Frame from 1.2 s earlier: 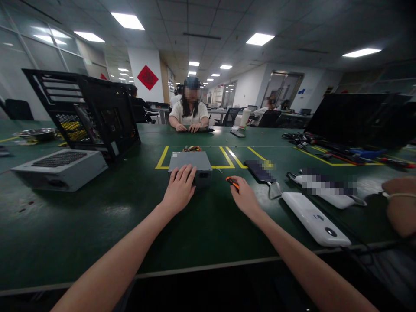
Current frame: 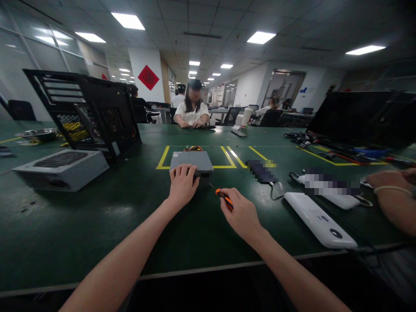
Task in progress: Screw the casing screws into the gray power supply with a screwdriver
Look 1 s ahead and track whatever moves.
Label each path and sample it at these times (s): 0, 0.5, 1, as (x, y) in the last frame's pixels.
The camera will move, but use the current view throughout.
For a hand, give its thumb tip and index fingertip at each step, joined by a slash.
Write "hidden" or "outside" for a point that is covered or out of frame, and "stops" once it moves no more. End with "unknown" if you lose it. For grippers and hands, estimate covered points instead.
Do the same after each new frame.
orange and black screwdriver: (222, 194) (230, 193) (234, 191)
right hand: (224, 199)/(219, 194) (233, 197)/(229, 192) (237, 196)/(234, 190)

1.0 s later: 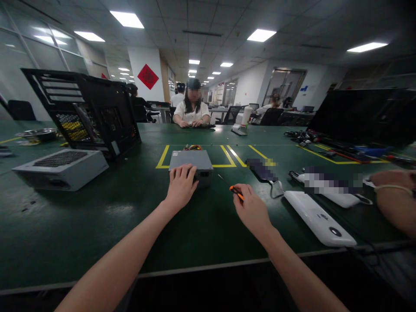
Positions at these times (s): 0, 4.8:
gray power supply with colored cables: (191, 164) (135, 225)
left hand: (196, 181)/(197, 168) (93, 246)/(98, 245)
right hand: (237, 195)/(233, 189) (165, 262)/(174, 198)

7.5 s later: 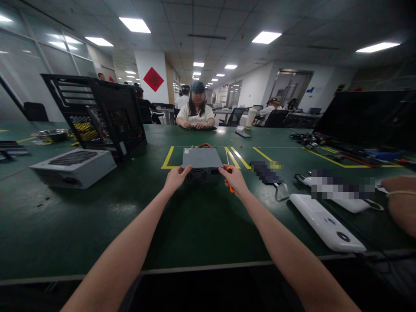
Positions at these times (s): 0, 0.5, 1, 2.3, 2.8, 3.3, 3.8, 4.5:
orange and black screwdriver: (230, 185) (234, 176) (234, 175) (265, 274) (248, 293) (225, 276) (214, 214) (267, 209)
left hand: (191, 166)/(187, 175) (180, 161)/(179, 160) (206, 175)/(213, 184) (196, 206)/(198, 203) (206, 191)/(204, 190) (200, 194)/(201, 187) (194, 180)/(196, 181) (206, 190)/(210, 190)
right hand: (219, 168)/(221, 167) (229, 160)/(226, 165) (226, 162)/(226, 168) (254, 265)/(251, 248) (241, 285)/(229, 259) (220, 266)/(207, 257) (212, 201)/(211, 201) (264, 199)/(260, 196)

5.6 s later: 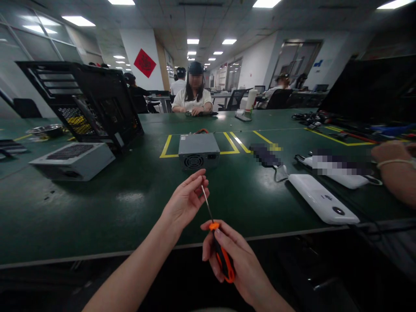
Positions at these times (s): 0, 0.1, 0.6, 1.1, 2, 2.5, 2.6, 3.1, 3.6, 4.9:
orange and black screwdriver: (218, 237) (214, 242) (215, 241) (219, 239) (223, 236) (220, 188) (219, 185) (217, 182) (219, 178) (215, 174)
small casing screw: (202, 184) (201, 182) (202, 186) (204, 185) (208, 185) (210, 161) (208, 159) (207, 157) (206, 157) hidden
left hand: (202, 178)/(202, 171) (199, 183)/(199, 176) (201, 189)/(201, 181) (203, 187)/(203, 180) (206, 186)/(207, 180) (208, 162)/(211, 163) (204, 164)/(207, 164) (198, 162)/(201, 159) (191, 156)/(195, 153) (196, 162)/(201, 160)
right hand: (215, 226)/(203, 229) (210, 230)/(200, 233) (211, 232)/(202, 232) (215, 230)/(206, 232) (220, 225)/(213, 222) (216, 180)/(217, 182) (214, 177)/(215, 179) (213, 175)/(213, 176) (218, 176)/(215, 171) (216, 181)/(213, 179)

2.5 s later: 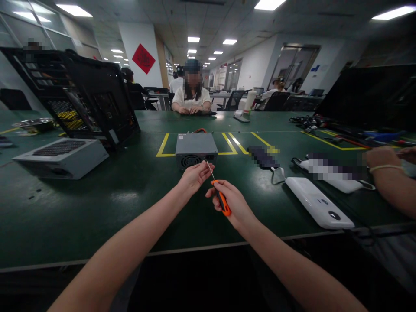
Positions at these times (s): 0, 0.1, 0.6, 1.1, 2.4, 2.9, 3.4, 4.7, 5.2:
orange and black screwdriver: (218, 191) (216, 187) (214, 184) (216, 180) (213, 175) stops
left hand: (205, 163)/(208, 164) (201, 165)/(205, 165) (195, 163)/(198, 160) (188, 157)/(193, 154) (193, 163)/(198, 161) (193, 164)/(198, 161) (194, 165)/(200, 161) stops
right hand: (213, 182)/(215, 185) (212, 179)/(213, 181) (210, 176)/(211, 178) (215, 178)/(212, 172) (213, 183)/(210, 180) (211, 186)/(209, 185) (209, 183)/(208, 176) stops

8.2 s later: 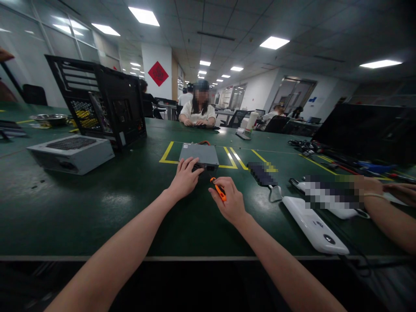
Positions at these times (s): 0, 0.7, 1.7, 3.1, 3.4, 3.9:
right hand: (213, 189)/(214, 184) (202, 198)/(206, 197) (211, 193)/(210, 191) (212, 192)/(211, 190) (210, 191)/(213, 183) (216, 187)/(217, 183)

